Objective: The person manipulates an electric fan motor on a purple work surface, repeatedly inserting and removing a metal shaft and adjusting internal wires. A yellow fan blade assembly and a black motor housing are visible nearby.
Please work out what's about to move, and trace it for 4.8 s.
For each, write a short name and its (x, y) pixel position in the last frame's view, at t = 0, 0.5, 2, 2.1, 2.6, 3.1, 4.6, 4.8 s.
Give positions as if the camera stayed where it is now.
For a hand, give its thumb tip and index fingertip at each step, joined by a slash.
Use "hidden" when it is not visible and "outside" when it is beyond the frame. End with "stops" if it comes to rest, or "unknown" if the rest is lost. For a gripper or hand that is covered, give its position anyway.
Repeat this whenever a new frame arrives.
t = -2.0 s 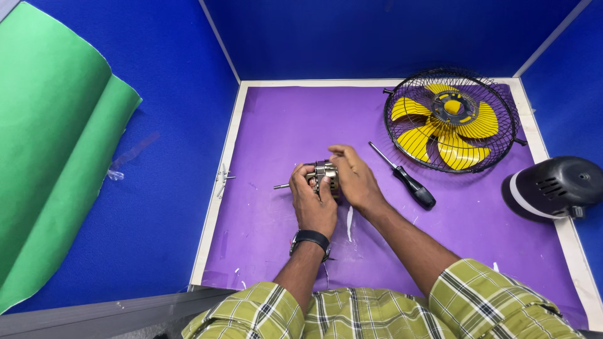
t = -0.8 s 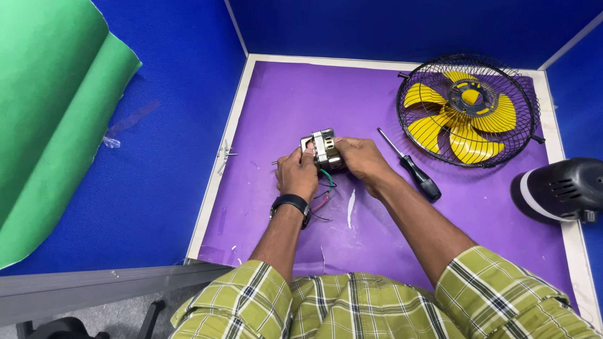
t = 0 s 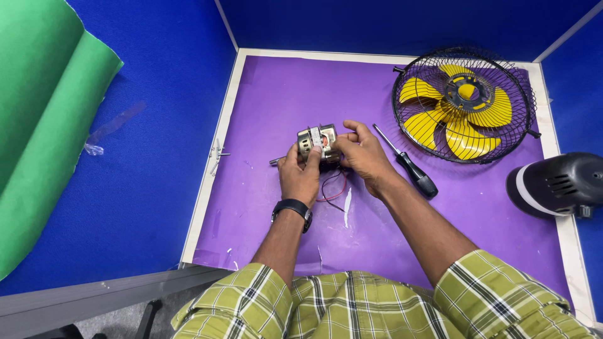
left hand: (318, 150)/(305, 142) (321, 162)/(306, 140) (308, 147)/(295, 122) (309, 147)/(290, 121) (249, 170)/(239, 165) (223, 181)/(201, 167) (223, 156)/(217, 158) (220, 157)/(222, 162)
right hand: (333, 141)/(341, 125) (333, 150)/(332, 131) (320, 148)/(331, 135) (319, 148)/(338, 137) (314, 154)/(337, 141) (303, 162)/(332, 144) (303, 162)/(335, 139) (304, 163)/(335, 139)

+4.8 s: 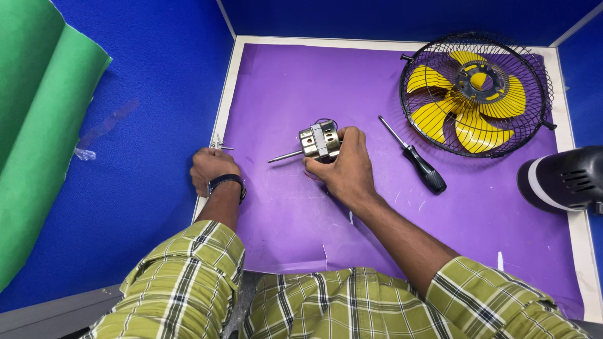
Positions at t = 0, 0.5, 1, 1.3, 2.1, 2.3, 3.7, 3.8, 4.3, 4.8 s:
long silver screw: hidden (258, 156) (238, 185) (217, 191) (204, 190) (210, 186) (350, 122) (348, 114) (343, 110) (339, 120)
left hand: (219, 154)/(222, 159) (260, 162)/(255, 163) (239, 188)/(238, 185) (218, 192)/(220, 191) (204, 191)/(207, 191) (210, 188)/(214, 187) (318, 152)/(296, 160) (318, 143)/(282, 143) (335, 154)/(311, 122) (336, 154)/(301, 120)
right hand: (306, 162)/(338, 137) (308, 164)/(344, 127) (275, 174)/(274, 162) (245, 196)/(241, 183) (234, 186)/(228, 183) (245, 194)/(236, 181) (353, 127)/(351, 129) (349, 118)/(348, 120) (347, 116)/(346, 116) (344, 124)/(341, 125)

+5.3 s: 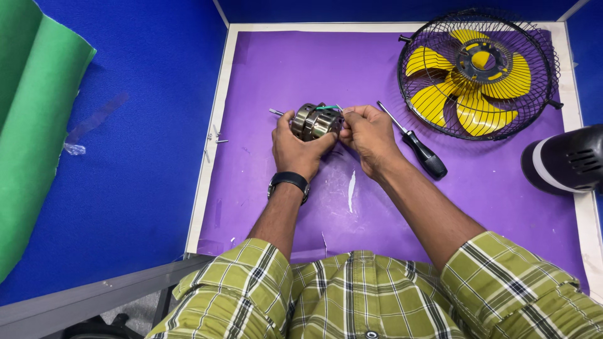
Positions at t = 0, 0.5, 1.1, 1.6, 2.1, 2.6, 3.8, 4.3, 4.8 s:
metal electric fan motor: (315, 123) (317, 126) (322, 125) (334, 129) (332, 132) (339, 129) (337, 126) (330, 123) (327, 118)
long silver screw: (340, 109) (329, 118) hidden hidden hidden hidden hidden hidden hidden
left hand: (332, 138)/(290, 115) (337, 131)/(313, 123) (343, 135)/(311, 117) (352, 144)/(322, 114) (348, 152)/(319, 119) (346, 154)/(346, 116) (342, 151)/(346, 115) (333, 145)/(327, 109) (336, 144)/(331, 100)
right hand: (345, 111)/(341, 113) (338, 119)/(341, 121) (339, 120)/(339, 123) (358, 123)/(358, 116) (339, 121)/(351, 120) (357, 126)/(362, 130) (356, 122)/(358, 127) (350, 115)/(353, 117) (345, 115)/(346, 120)

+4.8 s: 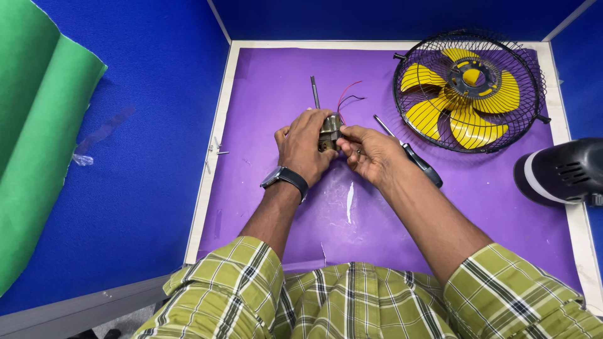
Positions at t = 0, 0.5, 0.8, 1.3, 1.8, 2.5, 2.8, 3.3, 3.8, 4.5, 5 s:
metal electric fan motor: (326, 131) (332, 129) (333, 129) (332, 130) (326, 127) (326, 126) (324, 143) (322, 140) (318, 144) stops
left hand: (335, 156)/(331, 114) (333, 152)/(335, 106) (338, 152)/(345, 104) (331, 147)/(317, 150) (329, 144)/(317, 140) (328, 138)/(317, 137) (320, 130)/(310, 140) (316, 129)/(306, 140) (309, 134)/(305, 142) (315, 140)/(310, 144) (318, 138)/(311, 143)
right hand: (344, 129)/(345, 133) (349, 132)/(341, 112) (350, 134)/(344, 121) (359, 138)/(352, 143) (342, 137)/(337, 148) (343, 129)/(340, 149) (339, 130)/(338, 151) (347, 130)/(338, 130) (340, 125)/(342, 130) (333, 136)/(331, 135) (329, 134)/(328, 135)

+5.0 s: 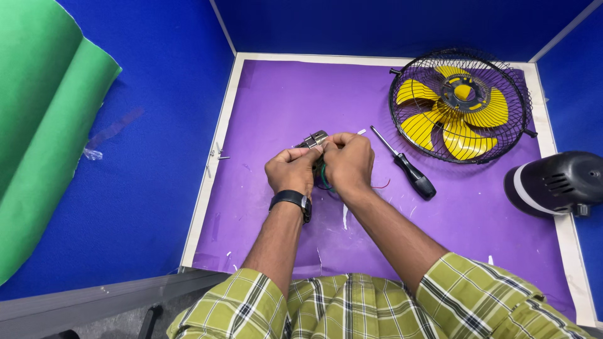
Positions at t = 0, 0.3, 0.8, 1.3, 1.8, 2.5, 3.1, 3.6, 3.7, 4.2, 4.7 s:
right hand: (328, 144)/(327, 145) (332, 147)/(326, 140) (329, 147)/(330, 143) (324, 153)/(316, 132) (324, 143)/(322, 135) (323, 145)/(321, 137) (328, 146)/(325, 138) (325, 152)/(320, 138) (327, 152)/(322, 138) (326, 147)/(323, 140) (327, 146)/(320, 135)

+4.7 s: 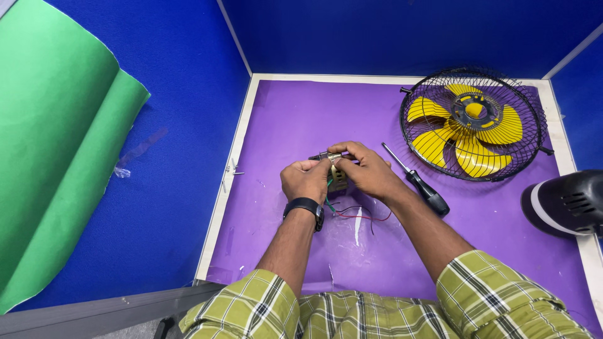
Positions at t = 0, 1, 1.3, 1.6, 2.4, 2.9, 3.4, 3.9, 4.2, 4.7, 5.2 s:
left hand: (328, 159)/(322, 167) (330, 161)/(323, 169) (330, 160)/(321, 168) (331, 161)/(323, 169) (330, 161)/(323, 168) (327, 161)/(321, 166) (340, 167)/(332, 164) (345, 168)/(330, 164) (339, 164)/(326, 162) stops
right hand: (337, 161)/(330, 150) (340, 156)/(333, 154) (338, 159)/(332, 153) (338, 154)/(333, 153) (338, 160)/(333, 152) (337, 158)/(334, 150) (348, 155)/(343, 151) stops

